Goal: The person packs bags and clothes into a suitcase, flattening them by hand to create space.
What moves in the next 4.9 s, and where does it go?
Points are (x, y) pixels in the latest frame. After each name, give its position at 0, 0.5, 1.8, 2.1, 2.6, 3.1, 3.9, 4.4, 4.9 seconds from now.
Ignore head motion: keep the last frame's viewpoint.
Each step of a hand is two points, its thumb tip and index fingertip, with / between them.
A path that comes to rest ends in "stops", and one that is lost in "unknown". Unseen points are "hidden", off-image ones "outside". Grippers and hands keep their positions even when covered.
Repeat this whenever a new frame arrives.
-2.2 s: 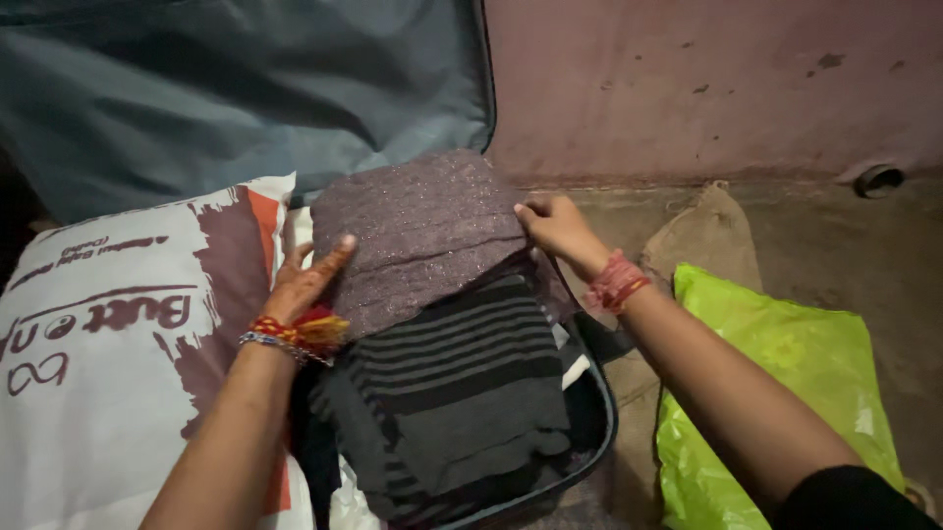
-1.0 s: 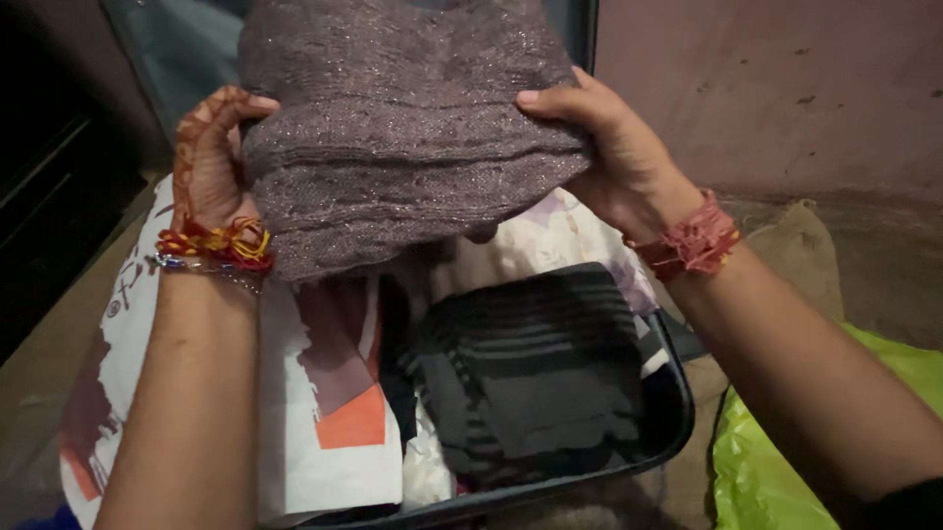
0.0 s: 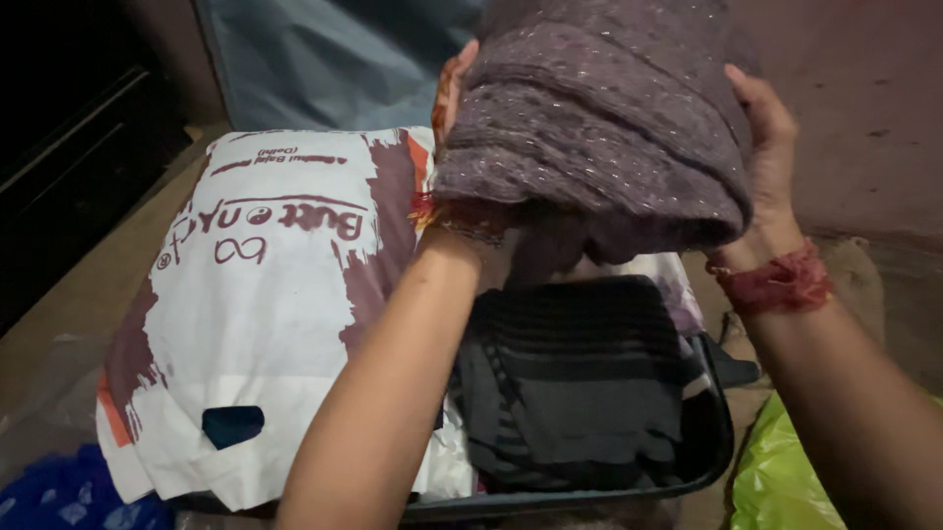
folded sparkly mauve sweater: (597, 125) (507, 78) (376, 100) (399, 157) hidden hidden hidden hidden hidden
folded grey and black striped garment: (572, 383) (572, 383) (572, 383) (572, 383) (566, 385) (579, 389) (595, 88) (555, 170) (562, 171)
right hand: (737, 73)/(687, 74) outside outside (511, 138)/(505, 149) (553, 318)/(543, 282) (600, 355)/(589, 329) (641, 82)/(617, 30) (560, 226)/(536, 182) (535, 228)/(529, 184)

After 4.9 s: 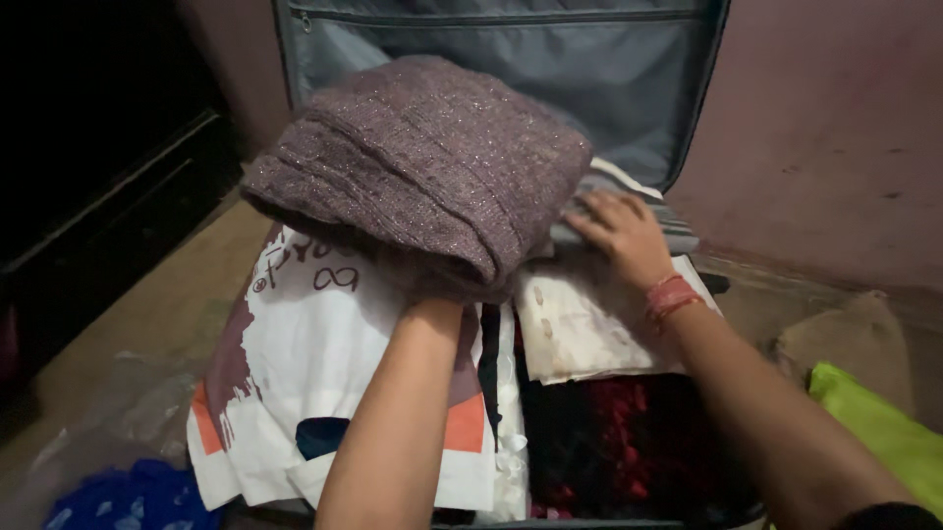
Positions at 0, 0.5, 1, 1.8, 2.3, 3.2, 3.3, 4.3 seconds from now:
folded sparkly mauve sweater: hidden hidden (592, 300) (660, 396) (666, 408) (652, 406) (645, 420) (645, 420)
folded grey and black striped garment: (626, 213) (639, 232) (619, 254) stops
right hand: (575, 262)/(573, 221) (589, 280)/(569, 237) (691, 214)/(658, 234) (707, 346)/(681, 312) (710, 356)/(704, 317) (610, 348)/(622, 301) (608, 349)/(621, 301) (695, 512)/(629, 360)

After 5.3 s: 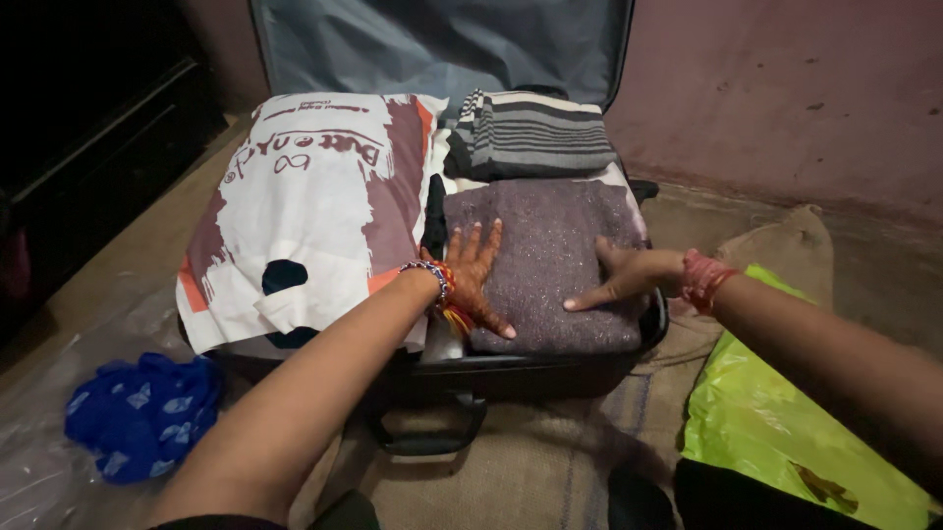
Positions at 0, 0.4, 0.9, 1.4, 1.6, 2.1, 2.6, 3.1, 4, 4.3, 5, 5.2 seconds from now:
left hand: (509, 339)/(497, 223) (504, 338)/(491, 225) (522, 249)/(495, 277) (581, 310)/(542, 213) (598, 331)/(599, 267) (584, 331)/(559, 277) (554, 333)/(511, 258) (555, 303)/(508, 228) (528, 223)/(484, 191) (537, 240)/(513, 206) (520, 171)/(500, 156) (575, 114)/(559, 118)
right hand: (574, 309)/(604, 242) (585, 267)/(610, 237) (607, 200)/(613, 250) (581, 206)/(597, 207) (574, 230)/(564, 208) (532, 228)/(532, 186) (516, 270)/(517, 218) (515, 271)/(513, 219) (524, 229)/(514, 187) (532, 240)/(519, 198) (514, 210)/(505, 173) (511, 202)/(503, 172)

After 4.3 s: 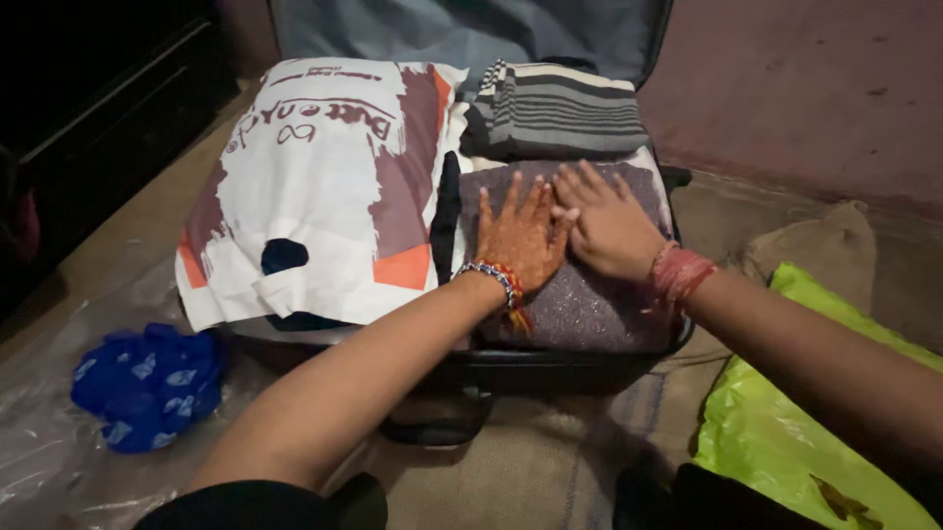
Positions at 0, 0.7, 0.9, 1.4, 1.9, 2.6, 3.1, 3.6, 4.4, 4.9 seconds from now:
filled lime green plastic bag: (818, 409) (818, 409) (818, 409) (818, 409) (818, 409) (818, 409) (818, 409) (818, 409) (841, 419) (821, 426)
left hand: (572, 221)/(547, 181) (558, 143)/(536, 125) (627, 79)/(606, 83) (625, 111)/(585, 83) (613, 128)/(583, 97) (740, 192)/(720, 155) (786, 278)/(779, 236) (801, 369)/(786, 328) (762, 363)/(742, 325) (756, 358)/(743, 352)
right hand: (567, 221)/(554, 174) (547, 186)/(540, 144) (544, 177)/(537, 143) (530, 182)/(532, 147) (573, 208)/(573, 152) (733, 236)/(744, 192) (816, 271)/(838, 245) (883, 368)/(915, 350) outside outside

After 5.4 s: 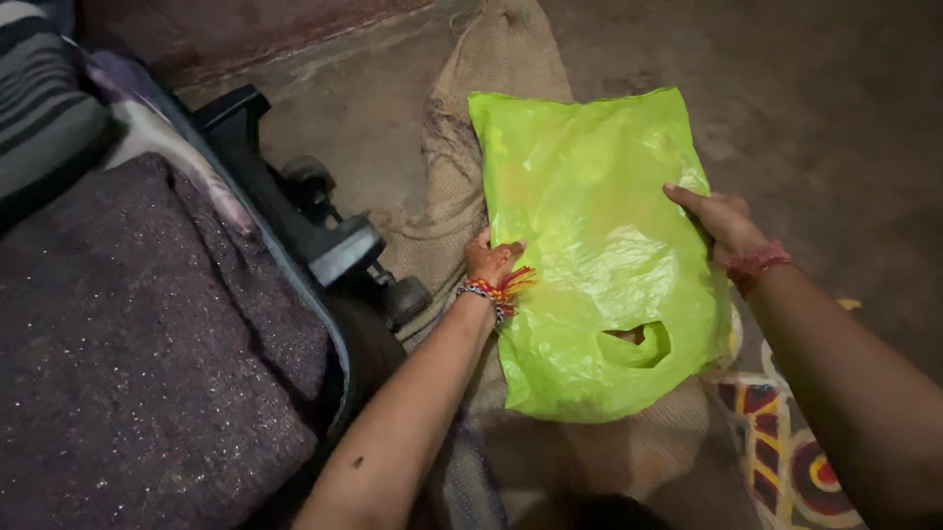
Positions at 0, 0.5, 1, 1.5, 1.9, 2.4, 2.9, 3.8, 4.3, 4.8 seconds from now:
filled lime green plastic bag: (601, 253) (615, 267) (615, 277) (612, 278) (618, 268) (611, 243) (464, 183) (256, 252) (186, 283) (138, 332)
left hand: (522, 241)/(516, 228) (524, 227)/(515, 212) (521, 224)/(509, 203) (504, 218)/(490, 199) (495, 200)/(481, 165) (448, 162)/(434, 123) (245, 67)/(236, 34) outside outside outside
right hand: (667, 191)/(672, 205) (679, 179)/(677, 191) (695, 174)/(691, 184) (696, 160)/(691, 178) (713, 121)/(714, 148) (714, 35)/(711, 73) outside outside outside/(234, 11) (79, 29)/(170, 72)

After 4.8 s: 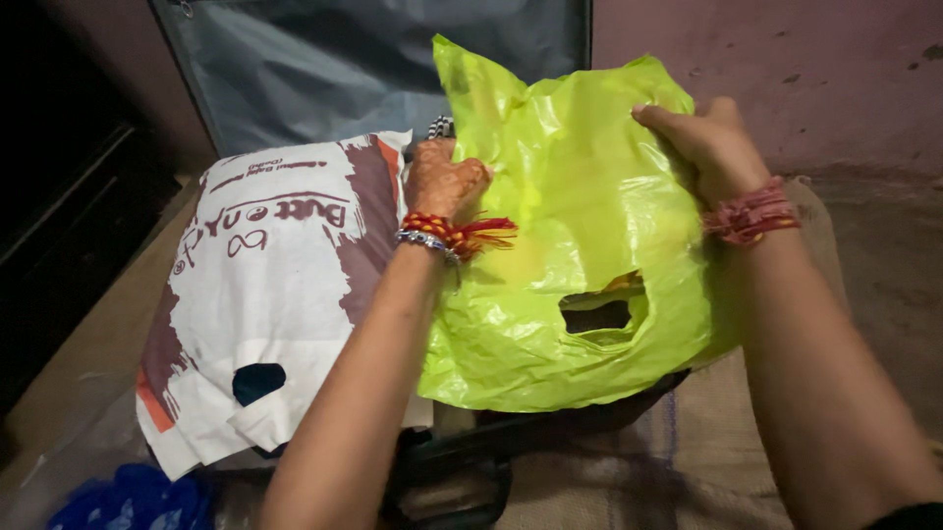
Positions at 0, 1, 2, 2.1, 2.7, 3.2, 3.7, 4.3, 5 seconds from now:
filled lime green plastic bag: (578, 236) (533, 260) (528, 267) (527, 266) (523, 263) (520, 260) (524, 240) (550, 183) outside
left hand: (481, 161)/(470, 169) (433, 206)/(413, 221) (422, 235)/(380, 197) (399, 231)/(374, 195) (382, 263)/(426, 207) (403, 226)/(424, 194) (393, 180)/(407, 167) (367, 122)/(380, 132) (354, 87)/(362, 85)
right hand: (641, 111)/(659, 137) (602, 151)/(607, 172) (595, 183)/(614, 206) (611, 171)/(608, 183) (620, 233)/(611, 167) (623, 225)/(588, 180) (612, 169)/(600, 136) (678, 111)/(677, 65) outside

